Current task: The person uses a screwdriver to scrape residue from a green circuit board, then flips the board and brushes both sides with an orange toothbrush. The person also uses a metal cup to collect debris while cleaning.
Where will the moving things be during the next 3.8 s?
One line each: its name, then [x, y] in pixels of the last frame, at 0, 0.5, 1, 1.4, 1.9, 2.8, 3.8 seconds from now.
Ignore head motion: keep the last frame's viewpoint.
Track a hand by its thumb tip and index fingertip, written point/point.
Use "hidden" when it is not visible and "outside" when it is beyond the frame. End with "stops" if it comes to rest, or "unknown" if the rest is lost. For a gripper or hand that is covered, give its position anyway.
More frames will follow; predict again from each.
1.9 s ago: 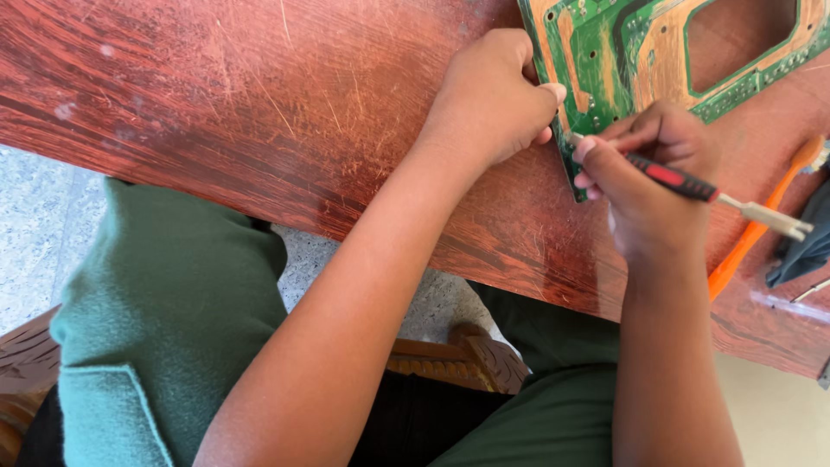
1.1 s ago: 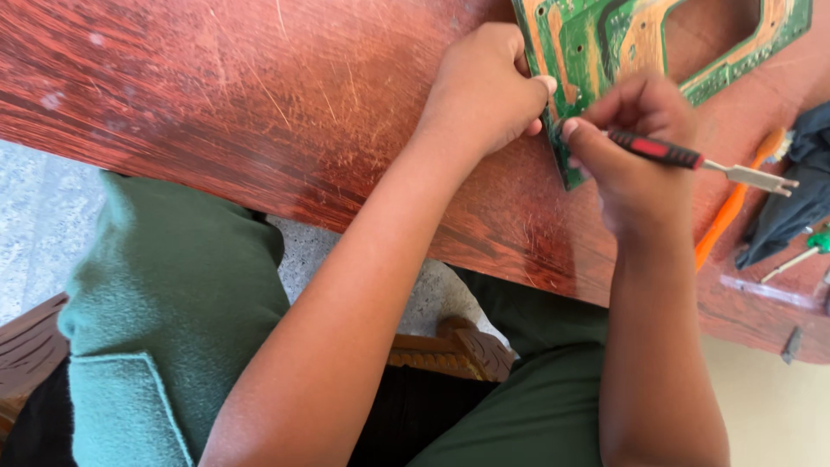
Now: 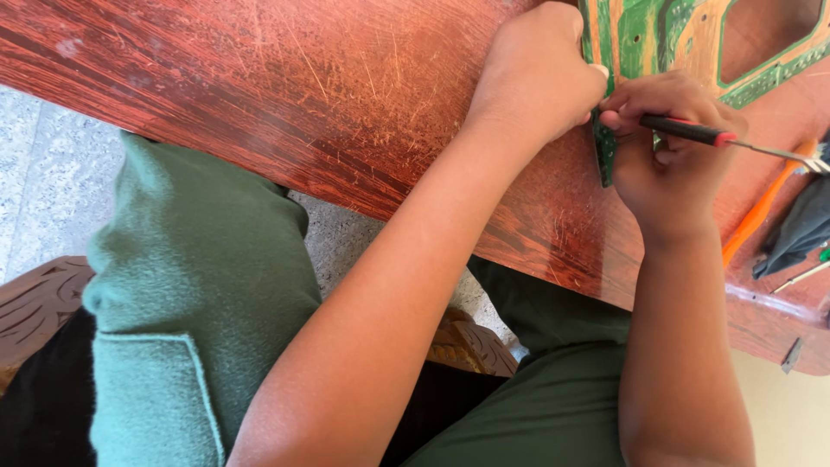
green circuit board: [674, 35] [671, 38] [672, 38] [683, 36] [677, 31] [674, 28] [654, 42]
red and black double-ended scraper tool: [694, 131] [702, 142] [700, 152] [698, 143] [652, 141] [660, 137] [652, 183]
left hand: [588, 69]/[576, 59] [589, 66]/[583, 56] [589, 66]/[588, 55] [599, 66]/[585, 45] [580, 78]/[569, 80] [586, 72]/[577, 74] [583, 79]/[573, 82]
right hand: [621, 109]/[636, 120] [621, 119]/[635, 128] [625, 119]/[647, 136] [631, 114]/[643, 124] [609, 108]/[620, 113] [610, 98]/[621, 114] [584, 132]/[618, 146]

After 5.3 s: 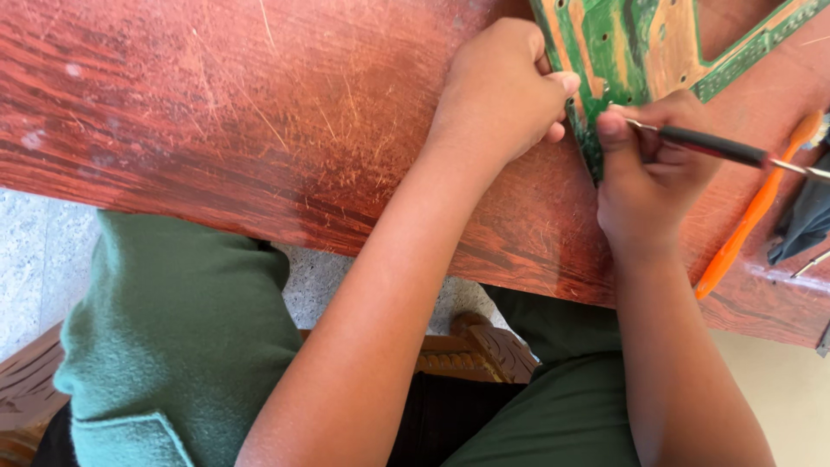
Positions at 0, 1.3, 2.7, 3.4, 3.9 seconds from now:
green circuit board: [646, 36] [635, 44] [639, 13] [652, 22] [664, 0]
red and black double-ended scraper tool: [720, 148] [662, 143] [654, 114] [767, 170] [758, 184]
left hand: [572, 76]/[549, 84] [560, 78]/[540, 90] [555, 77]/[535, 86] [568, 85]/[534, 95] [587, 146]/[524, 95]
right hand: [601, 117]/[626, 134] [580, 116]/[599, 134] [567, 108]/[591, 109] [687, 116]/[702, 114] [722, 118]/[726, 103]

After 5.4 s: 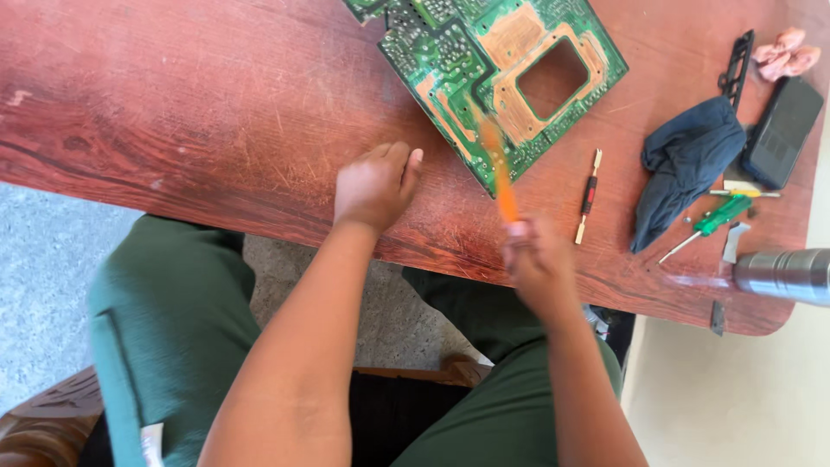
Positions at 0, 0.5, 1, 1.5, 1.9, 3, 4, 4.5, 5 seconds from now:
green circuit board: [490, 45] [490, 45] [490, 45] [490, 45] [490, 45] [490, 45] [489, 47] [481, 89] [479, 97]
red and black double-ended scraper tool: [589, 196] [589, 196] [589, 196] [589, 196] [589, 196] [589, 196] [549, 147] [539, 141] [538, 143]
orange toothbrush: [501, 175] [433, 253] [501, 187] [501, 173] [474, 147] [639, 178] [645, 203] stops
left hand: [417, 154]/[401, 167] [409, 147]/[397, 159] [389, 143]/[392, 153] [392, 151]/[392, 151] [392, 155]/[392, 157] [417, 135]/[394, 157] [458, 139]/[439, 131] [450, 139]/[437, 135] [446, 132]/[437, 131]
right hand: [517, 233]/[514, 242] [480, 276]/[479, 276] [498, 239]/[499, 250] [512, 228]/[520, 236] [491, 191]/[498, 200] [586, 216]/[607, 214] [508, 153]/[519, 136] [493, 152]/[514, 138] [485, 155]/[513, 141]

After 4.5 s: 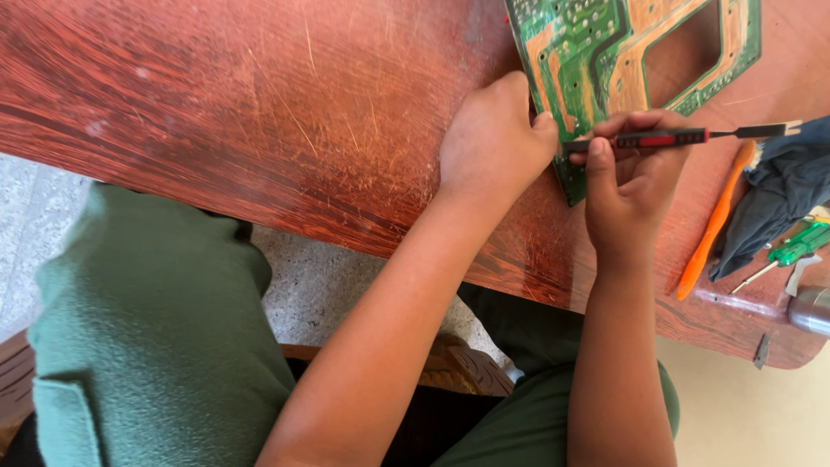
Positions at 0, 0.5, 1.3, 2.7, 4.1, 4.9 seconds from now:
green circuit board: [622, 52] [614, 63] [622, 61] [629, 63] [627, 47] [634, 4]
red and black double-ended scraper tool: [664, 139] [661, 141] [635, 149] [647, 163] [713, 200] [711, 189]
left hand: [546, 116]/[525, 106] [543, 106]/[526, 100] [550, 105]/[529, 90] [549, 108]/[531, 117] [529, 117]/[508, 115] [545, 57]/[451, 22]
right hand: [595, 142]/[635, 129] [582, 144]/[631, 133] [592, 150]/[595, 148] [580, 149]/[604, 153] [641, 187]/[645, 170] [640, 181]/[637, 172]

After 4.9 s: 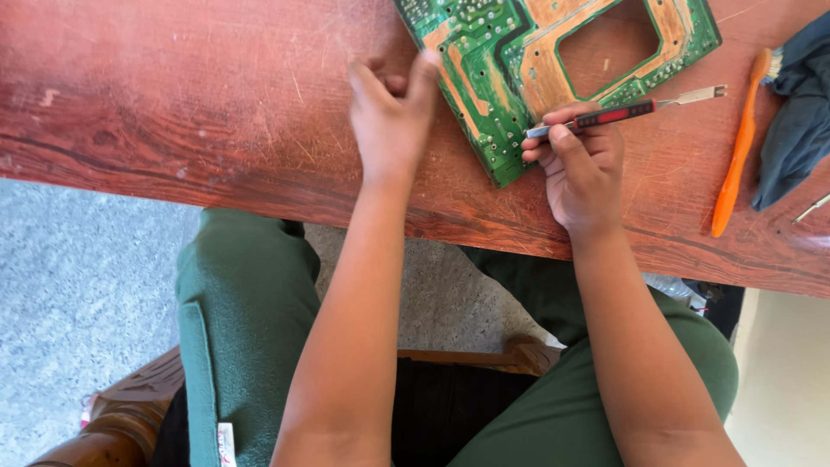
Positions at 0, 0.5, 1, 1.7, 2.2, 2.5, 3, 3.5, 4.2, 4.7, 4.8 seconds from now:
red and black double-ended scraper tool: [616, 114] [606, 107] [604, 107] [607, 116] [658, 144] [631, 166] [544, 171] [532, 152] [559, 119] [555, 101] [549, 122]
left hand: [442, 58]/[383, 57] [464, 65]/outside [461, 78]/[350, 9] [512, 197]/[440, 70] [511, 198]/[441, 78] [512, 192]/[449, 73] [503, 183]/[443, 73] [508, 185]/[439, 69] stops
right hand: [558, 126]/[553, 119] [554, 124]/[549, 115] [551, 121]/[543, 113] [547, 135]/[550, 123] [598, 131]/[603, 118] [580, 165]/[586, 156] [516, 144]/[527, 140] [508, 131]/[520, 125] [522, 106]/[519, 107] stops

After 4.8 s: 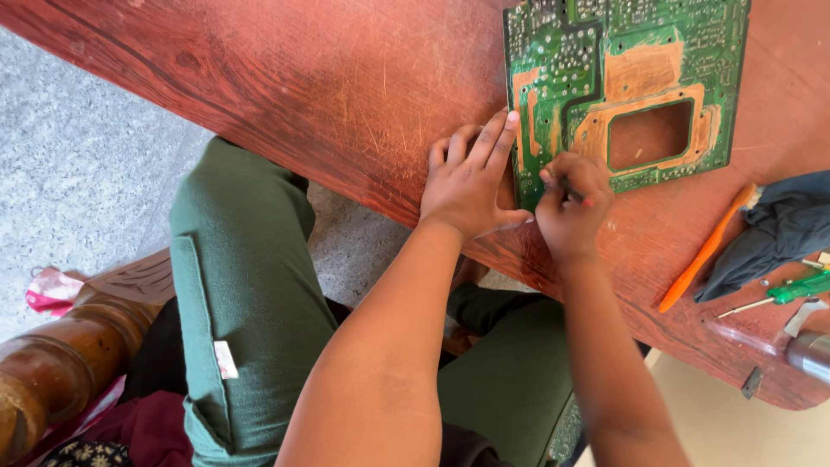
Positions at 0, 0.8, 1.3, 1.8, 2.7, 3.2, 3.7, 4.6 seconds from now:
red and black double-ended scraper tool: [575, 193] [573, 195] [564, 219] [572, 210] [575, 176] [571, 187] [601, 172] [599, 250]
right hand: [557, 169]/[556, 171] [553, 168]/[552, 169] [548, 185]/[553, 189] [551, 183]/[550, 182] [543, 161]/[552, 167] [540, 167]/[547, 172] [556, 148]/[567, 154] [573, 201]/[581, 204]

